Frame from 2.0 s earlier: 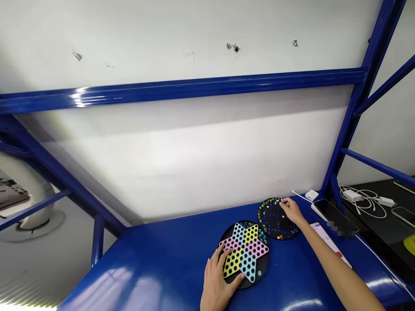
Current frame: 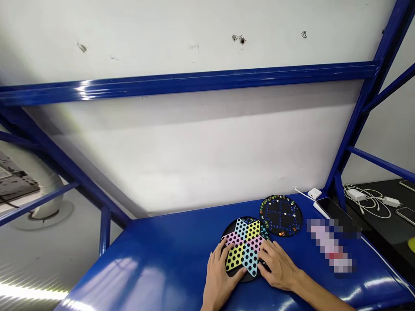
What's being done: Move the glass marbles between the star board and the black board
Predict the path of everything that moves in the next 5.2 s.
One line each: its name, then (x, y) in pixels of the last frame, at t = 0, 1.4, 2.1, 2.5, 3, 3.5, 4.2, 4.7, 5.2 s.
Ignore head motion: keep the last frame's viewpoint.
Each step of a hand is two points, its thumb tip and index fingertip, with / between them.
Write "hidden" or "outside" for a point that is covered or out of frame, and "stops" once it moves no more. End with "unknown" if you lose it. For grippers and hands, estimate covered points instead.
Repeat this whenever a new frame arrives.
right hand: (261, 263)/(260, 263) (286, 195)/(286, 194) (299, 191)/(295, 196) (293, 199)/(294, 202) (284, 201)/(283, 203) (262, 263)/(258, 259) (265, 265)/(261, 268) (284, 234)/(281, 235) (285, 218)/(287, 223)

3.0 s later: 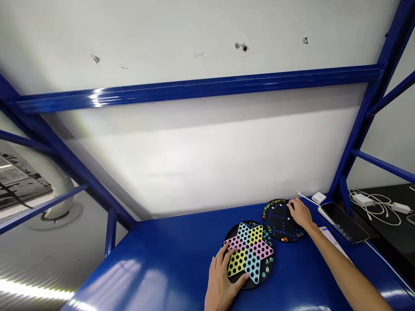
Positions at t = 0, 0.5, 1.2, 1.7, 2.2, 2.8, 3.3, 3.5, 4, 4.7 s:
left hand: (244, 271)/(237, 249) (245, 270)/(237, 249) (243, 270)/(237, 248) (244, 271)/(237, 249) (244, 270)/(237, 248) (243, 270)/(237, 248) (243, 270)/(236, 248) (243, 271)/(237, 248) (244, 272)/(237, 250) (238, 264)/(232, 247)
right hand: (287, 205)/(287, 206) (266, 268)/(261, 264) (269, 271)/(264, 274) (288, 239)/(285, 239) (288, 222)/(291, 227) (304, 216)/(306, 218) (293, 219)/(298, 226) (298, 204)/(297, 212) (260, 215)/(266, 217) unknown

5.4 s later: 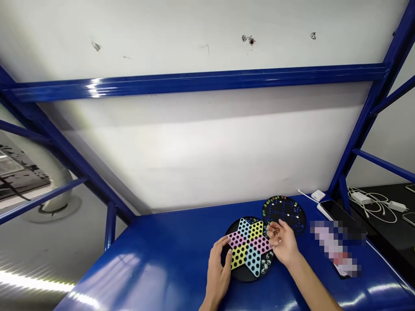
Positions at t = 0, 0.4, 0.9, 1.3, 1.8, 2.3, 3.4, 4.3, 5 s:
red glass marbles: (278, 237) (290, 229) (292, 230) (283, 242) (317, 235) hidden hidden (233, 261) hidden
yellow-green glass marble: hidden hidden hidden (276, 229) (320, 220) (309, 221) hidden hidden hidden
left hand: (230, 247)/(231, 239) (253, 219)/(254, 219) (256, 216)/(253, 220) (277, 229)/(279, 227) (296, 228)/(302, 226) (262, 215)/(265, 212) (283, 246)/(282, 247) (222, 229)/(218, 231) (273, 226)/(276, 223)
right hand: (275, 218)/(272, 223) (295, 218)/(284, 213) (293, 218)/(287, 216) (278, 223)/(277, 235) (319, 216)/(313, 220) (308, 218)/(304, 223) unknown

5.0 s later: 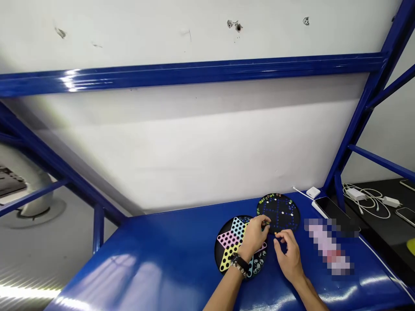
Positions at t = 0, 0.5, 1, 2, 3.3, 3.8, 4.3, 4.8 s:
left hand: (267, 226)/(271, 223) (270, 198)/(270, 195) (276, 192)/(274, 191) (278, 199)/(275, 194) (292, 223)/(296, 220) (261, 210)/(262, 211) (282, 206)/(285, 204) (285, 198)/(286, 197)
right hand: (275, 239)/(274, 239) (276, 238)/(275, 239) (274, 239)/(273, 241) (274, 237)/(272, 240) (294, 223)/(291, 224) (288, 223)/(285, 223) unknown

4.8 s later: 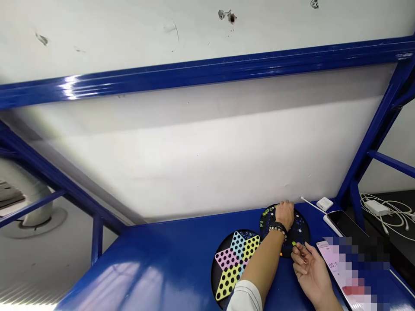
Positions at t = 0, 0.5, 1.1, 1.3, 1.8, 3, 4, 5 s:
red glass marbles: (303, 256) (295, 269) outside outside hidden (235, 310) stops
left hand: (294, 210)/(294, 208) (291, 265)/(299, 262) outside/(257, 297) (214, 308)/(216, 294) (207, 307)/(208, 295) (214, 305)/(217, 298) (216, 303)/(220, 298) (217, 303)/(221, 298)
right hand: (302, 244)/(300, 245) (289, 246)/(290, 253) (246, 283)/(249, 302) (240, 276)/(244, 293) (232, 299)/(228, 302) (297, 229)/(294, 226) (264, 214)/(264, 208) (267, 233)/(270, 240)

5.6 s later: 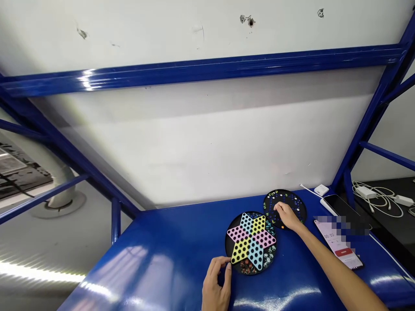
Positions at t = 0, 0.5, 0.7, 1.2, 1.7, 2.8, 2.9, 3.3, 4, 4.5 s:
yellow glass marbles: hidden hidden (283, 206) (280, 198) (278, 190) (275, 192) (275, 193) (274, 195) (271, 201) (233, 260)
right hand: (278, 205)/(275, 212) (276, 223)/(273, 223) (280, 198)/(278, 203) (276, 189)/(276, 191) (276, 186)/(276, 190) (271, 193)/(271, 196) (275, 192)/(273, 197) (274, 199)/(272, 204) (268, 200)/(269, 209) (227, 238)/(228, 241)

